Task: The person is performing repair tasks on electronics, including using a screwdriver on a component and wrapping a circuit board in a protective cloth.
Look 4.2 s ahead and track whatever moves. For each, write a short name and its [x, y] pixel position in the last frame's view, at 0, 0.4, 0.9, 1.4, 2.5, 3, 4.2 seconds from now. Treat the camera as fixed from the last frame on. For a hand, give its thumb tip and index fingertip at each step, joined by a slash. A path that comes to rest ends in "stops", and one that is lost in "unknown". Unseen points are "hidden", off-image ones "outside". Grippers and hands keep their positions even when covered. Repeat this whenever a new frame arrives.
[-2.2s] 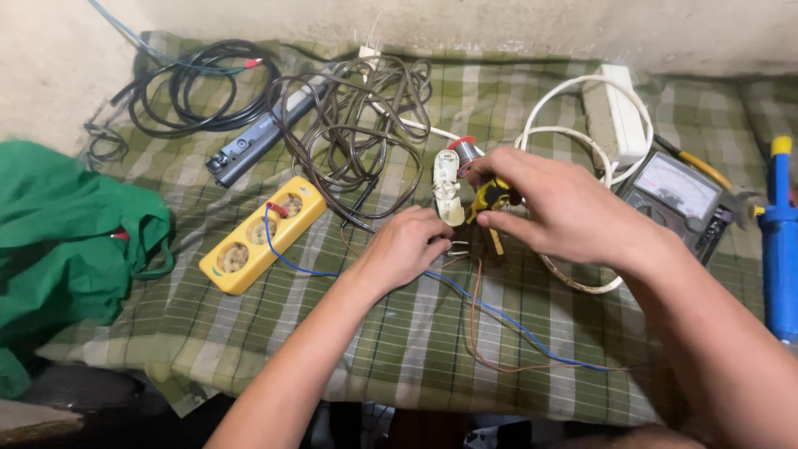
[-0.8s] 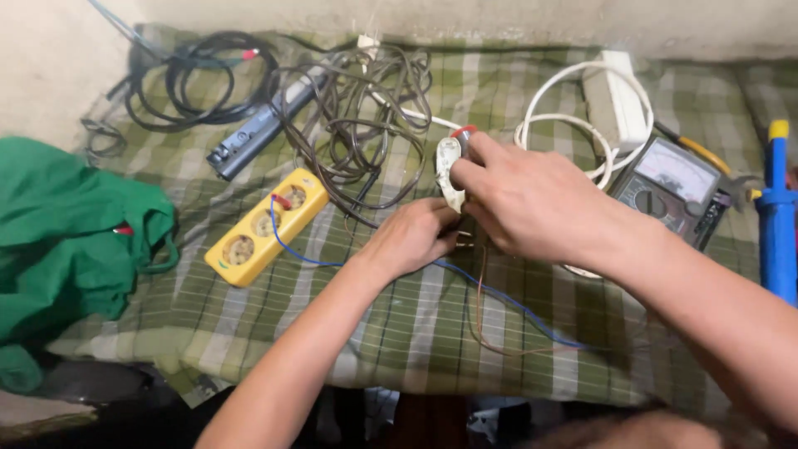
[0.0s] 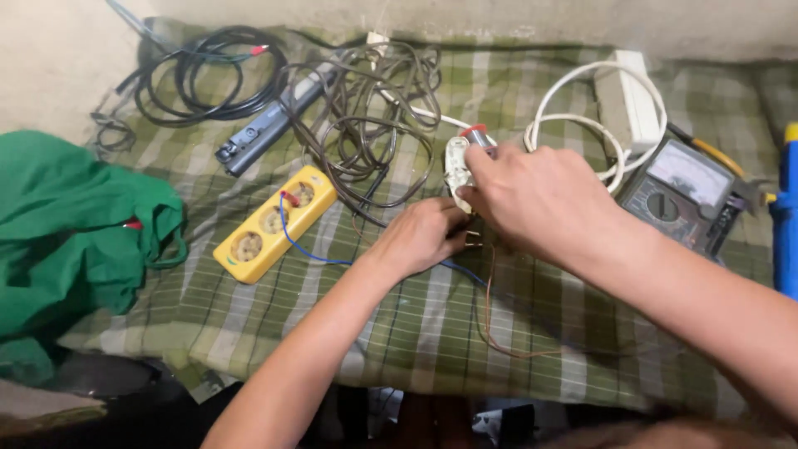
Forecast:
right hand: [482, 194]/[492, 165] [482, 195]/[481, 162] [474, 191]/[484, 153] [469, 186]/[489, 154] [489, 189]/[493, 169] [503, 199]/[490, 175] [493, 207]/[480, 163]

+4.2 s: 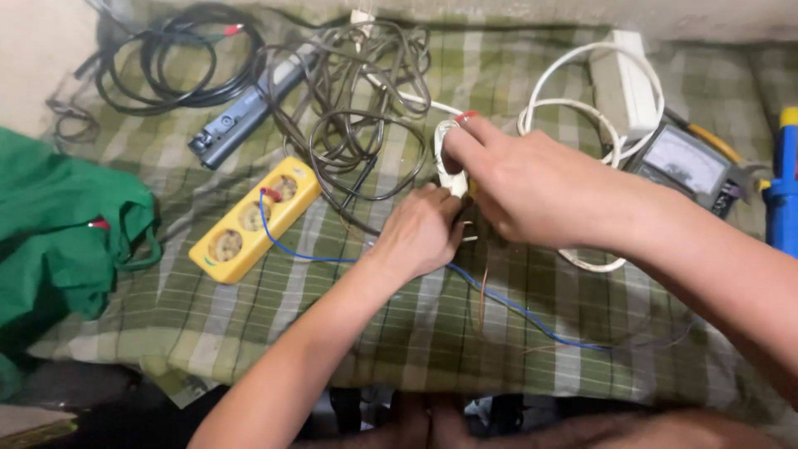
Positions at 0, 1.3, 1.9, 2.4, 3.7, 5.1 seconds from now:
yellow and black screwdriver: [473, 187] hidden hidden hidden hidden [701, 101]
metal plug pin with screw: [466, 223] [471, 226] [471, 223] [471, 222] hidden [474, 209]
left hand: [461, 217]/[457, 208] [468, 226]/[458, 219] [461, 222]/[457, 214] [450, 227]/[444, 220] [480, 230]/[465, 218] [465, 218]/[462, 214]
right hand: [492, 192]/[477, 147] [484, 176]/[491, 158] [476, 169]/[496, 146] [488, 178]/[491, 149] [493, 173]/[523, 157] [480, 208]/[478, 201]

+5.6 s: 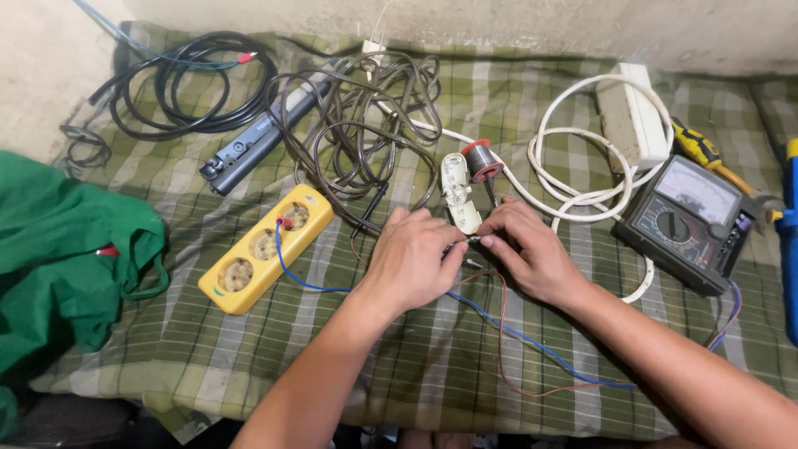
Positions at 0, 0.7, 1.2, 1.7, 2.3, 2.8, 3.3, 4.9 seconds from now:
metal plug pin with screw: [474, 239] [474, 243] [473, 242] [475, 238] [474, 235] [473, 234] [474, 235] [488, 221]
left hand: [463, 246]/[460, 247] [463, 246]/[453, 256] [465, 245]/[457, 253] [465, 244]/[455, 253] [464, 242]/[459, 245] [458, 239]/[456, 240] [463, 240]/[461, 242] [487, 224]/[492, 217]
right hand: [484, 238]/[482, 231] [483, 239]/[482, 234] [480, 239]/[481, 235] [486, 238]/[487, 233] [484, 236]/[486, 231] [489, 234]/[490, 230] [486, 234]/[486, 229] [495, 223]/[497, 210]

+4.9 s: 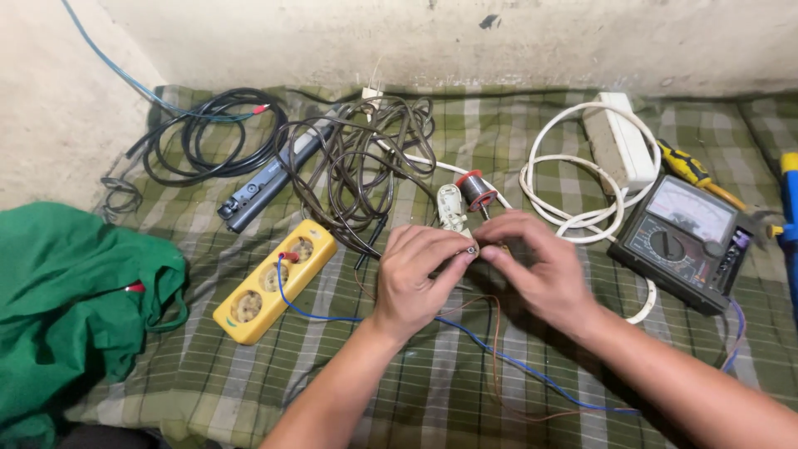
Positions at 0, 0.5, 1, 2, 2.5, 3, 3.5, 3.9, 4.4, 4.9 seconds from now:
yellow and black screwdriver: [680, 162] [680, 162] [680, 162] [504, 225] [507, 225] [509, 229] [515, 227] stops
metal plug pin with screw: [473, 249] [471, 242] [469, 236] [429, 189] [430, 188] [432, 198] [434, 189] [435, 191] [442, 195] [456, 203]
left hand: [472, 252]/[475, 246] [455, 242]/[460, 237] [470, 243]/[475, 230] [425, 195]/[430, 185] [426, 192]/[432, 182] [436, 200]/[442, 190] [431, 195]/[437, 186] [431, 195]/[438, 187] [437, 199]/[446, 190] [453, 206]/[462, 198]

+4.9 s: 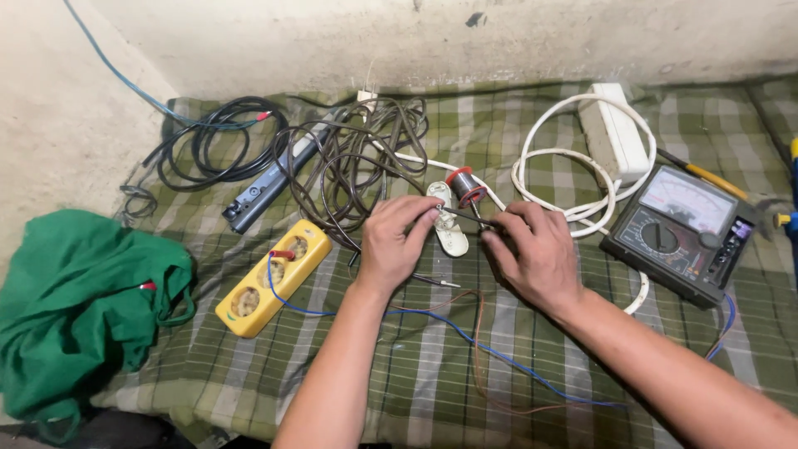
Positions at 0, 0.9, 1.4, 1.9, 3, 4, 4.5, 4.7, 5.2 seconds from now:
yellow and black screwdriver: [499, 228] [493, 232] [495, 233] [494, 226] [593, 237] [593, 260] [591, 256] [591, 246] [591, 262]
metal plug pin with screw: [438, 207] [461, 222] [467, 227] stops
left hand: [435, 210]/[443, 202] [460, 222]/[467, 215] [467, 228]/[474, 220] stops
right hand: [485, 234]/[492, 218] [499, 232]/[497, 228] [501, 240]/[496, 243] [496, 230]/[506, 233] [493, 230]/[490, 225] [490, 234]/[493, 233] [489, 235]/[496, 233] [487, 232]/[488, 230] [485, 233]/[499, 236]

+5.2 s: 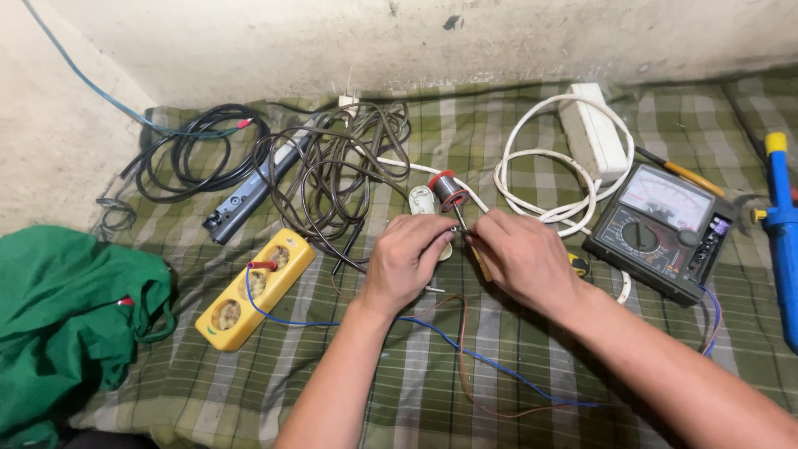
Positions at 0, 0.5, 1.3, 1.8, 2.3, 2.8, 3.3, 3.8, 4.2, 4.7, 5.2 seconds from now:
yellow and black screwdriver: [575, 264] [577, 271] [572, 277] [569, 281] [554, 273] [580, 270] [553, 260] stops
metal plug pin with screw: [454, 229] [458, 234] [464, 243] [451, 262] [447, 272] stops
dark cord end with metal pin: [434, 289] [434, 289] [432, 295] [431, 297] [427, 296] [422, 297] [422, 303] [426, 299] [429, 284] [432, 277] [425, 302]
left hand: [449, 233]/[458, 223] [455, 242]/[459, 232] [463, 247]/[462, 236] [401, 290]/[406, 283] [410, 287]/[407, 286] [406, 285]/[408, 283] [410, 292]/[408, 285] [412, 280]/[409, 283] [412, 272]/[413, 278] [426, 279]/[428, 279] [417, 275]/[425, 278]
right hand: [470, 238]/[484, 241] [480, 232]/[472, 219] [473, 258]/[460, 238] [467, 270]/[465, 261] [459, 266]/[447, 256] [481, 233]/[489, 206] [438, 307]/[445, 300] [442, 302]/[453, 297] [448, 291]/[449, 279] [445, 279]/[441, 274] [470, 259]/[478, 281]

